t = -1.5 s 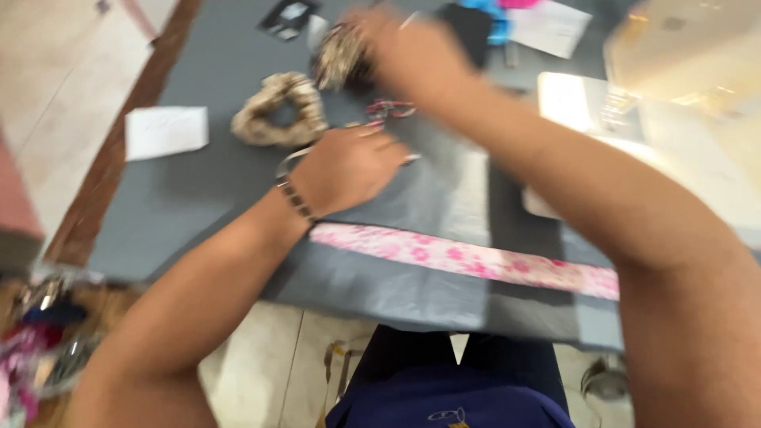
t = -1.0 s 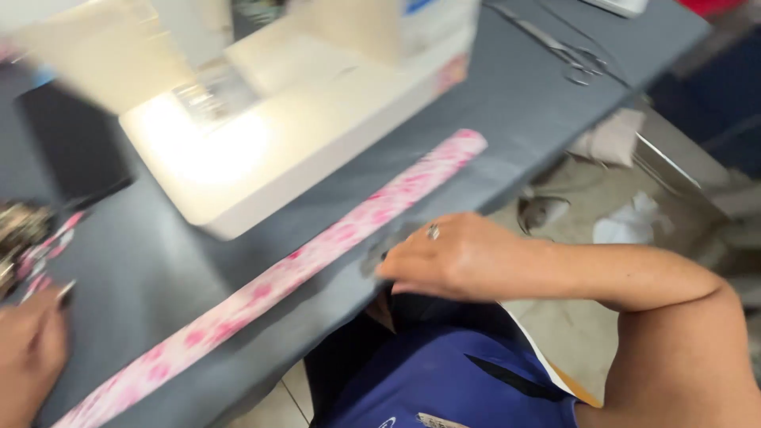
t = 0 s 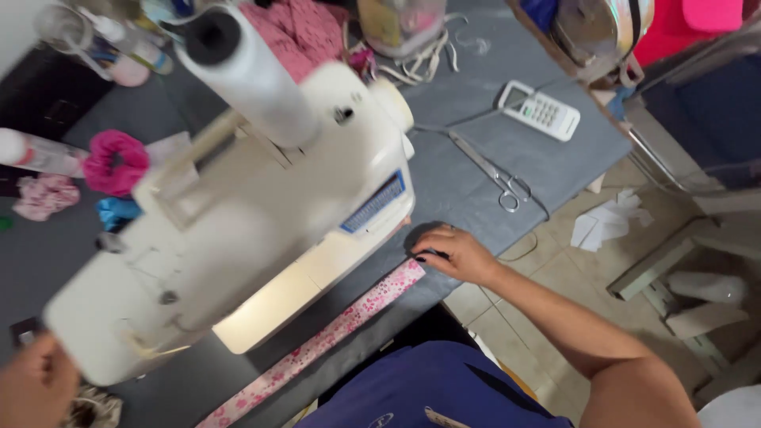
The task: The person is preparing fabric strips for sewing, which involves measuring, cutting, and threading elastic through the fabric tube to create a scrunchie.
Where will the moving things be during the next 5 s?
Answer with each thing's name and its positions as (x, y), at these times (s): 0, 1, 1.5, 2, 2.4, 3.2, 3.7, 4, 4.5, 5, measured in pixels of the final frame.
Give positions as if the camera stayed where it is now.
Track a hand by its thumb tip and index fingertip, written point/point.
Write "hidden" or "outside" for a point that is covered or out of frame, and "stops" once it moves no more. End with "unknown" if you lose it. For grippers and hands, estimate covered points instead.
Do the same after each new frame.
pink speckled fabric with scraps: (291, 33) (291, 33) (291, 33) (291, 33) (291, 33) (291, 33) (291, 33) (276, 57) (293, 48) (321, 52)
magenta scrunchie: (115, 162) (115, 162) (115, 162) (115, 162) (115, 162) (115, 162) (115, 162) (115, 162) (121, 177) (134, 173)
handwritten paper list: (170, 158) (170, 158) (170, 158) (170, 158) (170, 158) (170, 158) (170, 158) (172, 159) (145, 163) (194, 126)
left hand: (74, 355)/(73, 336) (135, 405)/(129, 414) unknown
right hand: (420, 256)/(412, 250) (423, 66)/(410, 50) (424, 89)/(426, 77) (399, 63)/(398, 63) (449, 36)/(428, 18) outside/(299, 18) (260, 81)/(252, 74) (262, 127)/(244, 106) (262, 81)/(250, 77) (294, 17)/(278, 22)

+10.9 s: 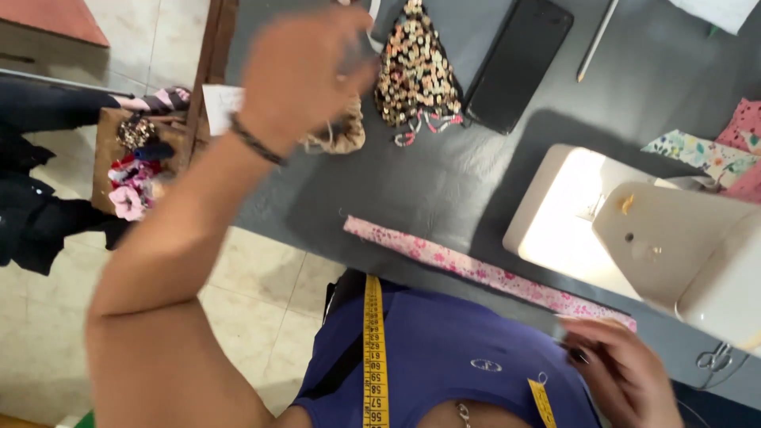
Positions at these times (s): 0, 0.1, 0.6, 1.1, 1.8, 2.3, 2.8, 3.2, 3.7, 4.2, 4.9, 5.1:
gold sequined fabric piece: (416, 71) (416, 71) (396, 66) (435, 96) (409, 102) stops
white elastic cord: hidden (393, 124) (360, 142) (387, 211) (435, 338) (435, 362) (437, 363) (446, 373) (445, 391) (438, 407) (276, 375) (231, 364)
metal safety pin: hidden hidden hidden hidden (510, 285) (499, 294) (487, 304) hidden hidden hidden (352, 303) (317, 292)
left hand: (373, 66)/(367, 30) (399, 103)/(386, 60) (393, 75)/(377, 73) (411, 104)/(415, 92) (485, 276)/(493, 258) (474, 309)/(480, 274) (476, 319)/(484, 302) (480, 334)/(486, 324) (478, 352)/(482, 345) (457, 362)/(463, 352) (291, 319)/(302, 311) (247, 314)/(262, 300)
right hand: (581, 353)/(564, 323) (566, 338)/(544, 321) (566, 323)/(546, 299) (552, 326)/(537, 317) (516, 304)/(513, 284) (488, 282)/(491, 283) (488, 302)/(493, 302) (498, 313)/(500, 315) (496, 327)/(497, 325) (479, 343)/(480, 322) (356, 310)/(357, 296) (314, 301)/(319, 277)

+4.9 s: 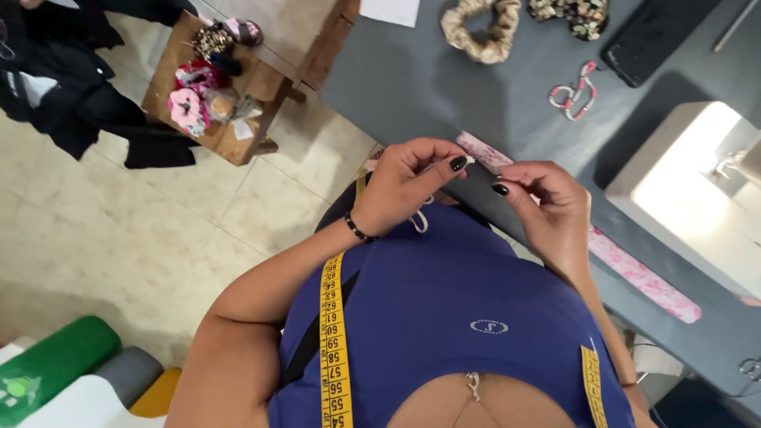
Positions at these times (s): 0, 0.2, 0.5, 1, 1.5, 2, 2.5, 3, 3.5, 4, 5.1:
white elastic cord: (420, 220) (383, 195) (372, 180) (368, 172) (363, 171) (363, 160) (373, 158) (402, 131) (461, 117) (461, 117) (465, 131)
metal safety pin: (497, 177) (470, 154) (456, 148) (447, 135) (443, 135) (437, 124) (455, 121) (467, 119) hidden hidden (468, 140)
left hand: (463, 157)/(468, 157) (427, 138)/(435, 134) (423, 127)/(433, 126) (427, 120)/(436, 118) (431, 132)/(440, 123) (427, 112)/(436, 109) (446, 114)/(454, 107) (446, 100)/(452, 96) (457, 110)/(458, 112) (455, 109)/(458, 112) (454, 124)/(468, 121)
right hand: (498, 185)/(506, 169) (465, 162)/(476, 140) (463, 154)/(466, 142) (451, 143)/(466, 114) (436, 141)/(441, 120) (538, 145)/(544, 125) (452, 139)/(458, 131) (481, 129)/(481, 137) (463, 134)/(469, 123) (456, 141)/(462, 123) (465, 150)/(469, 151)

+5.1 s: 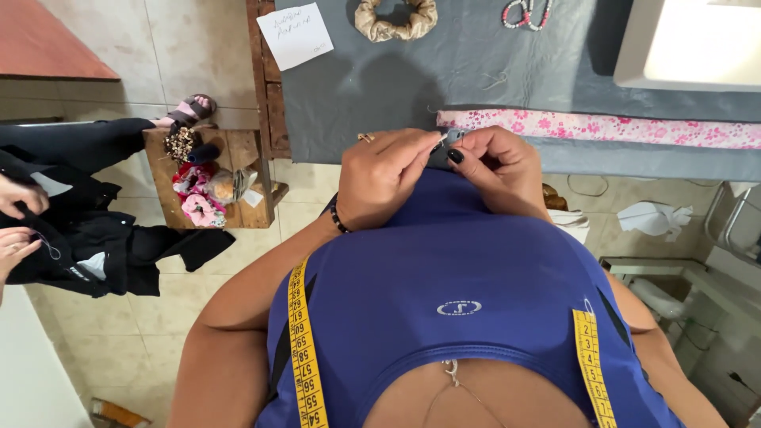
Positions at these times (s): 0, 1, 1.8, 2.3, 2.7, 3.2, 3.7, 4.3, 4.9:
white elastic cord: (441, 139) (442, 144) (442, 150) (445, 151) (447, 156) (447, 161) (452, 172) (446, 175) (453, 177)
metal safety pin: (448, 139) (454, 144) hidden hidden hidden (452, 157) (455, 164) (456, 168) hidden
left hand: (427, 146)/(438, 135) (427, 147)/(443, 143) (428, 152)/(441, 148) (434, 160)/(443, 147) (438, 170)/(443, 154) (442, 180)/(444, 166) (440, 184)/(439, 174) (440, 182)/(446, 172) (433, 175)/(440, 168)
right hand: (451, 152)/(455, 148) (444, 157)/(448, 136) (446, 156)/(451, 148) (447, 160)/(452, 151) (449, 163)/(452, 157) (456, 161)/(458, 160) (460, 157)/(463, 150) (453, 168)/(452, 154) (442, 177)/(439, 153)

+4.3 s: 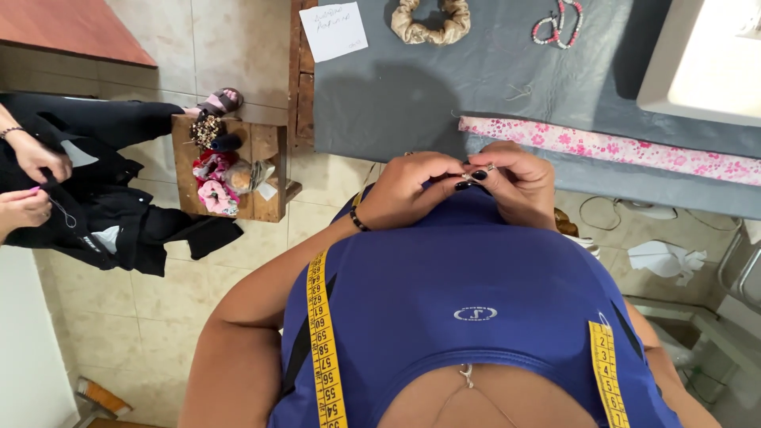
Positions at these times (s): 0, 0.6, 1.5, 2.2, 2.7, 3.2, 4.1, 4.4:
pink floral fabric tube: (612, 147) (612, 147) (612, 147) (612, 147) (612, 147) (612, 147) (558, 156) (557, 157)
white elastic cord: (467, 177) (474, 178) (485, 180) (497, 177) (552, 175) (695, 188) outside outside
metal safety pin: (478, 171) hidden hidden hidden (546, 155) (679, 180) hidden hidden
left hand: (461, 182)/(468, 173) (456, 174)/(463, 169) (525, 135)/(535, 127) (539, 144)/(539, 149) (551, 136)/(550, 138) (676, 161)/(663, 174) outside outside
right hand: (475, 171)/(475, 158) (463, 179)/(462, 156) (514, 158)/(483, 157) (521, 158)/(511, 184) (531, 180)/(541, 153) (687, 196)/(699, 185) outside outside

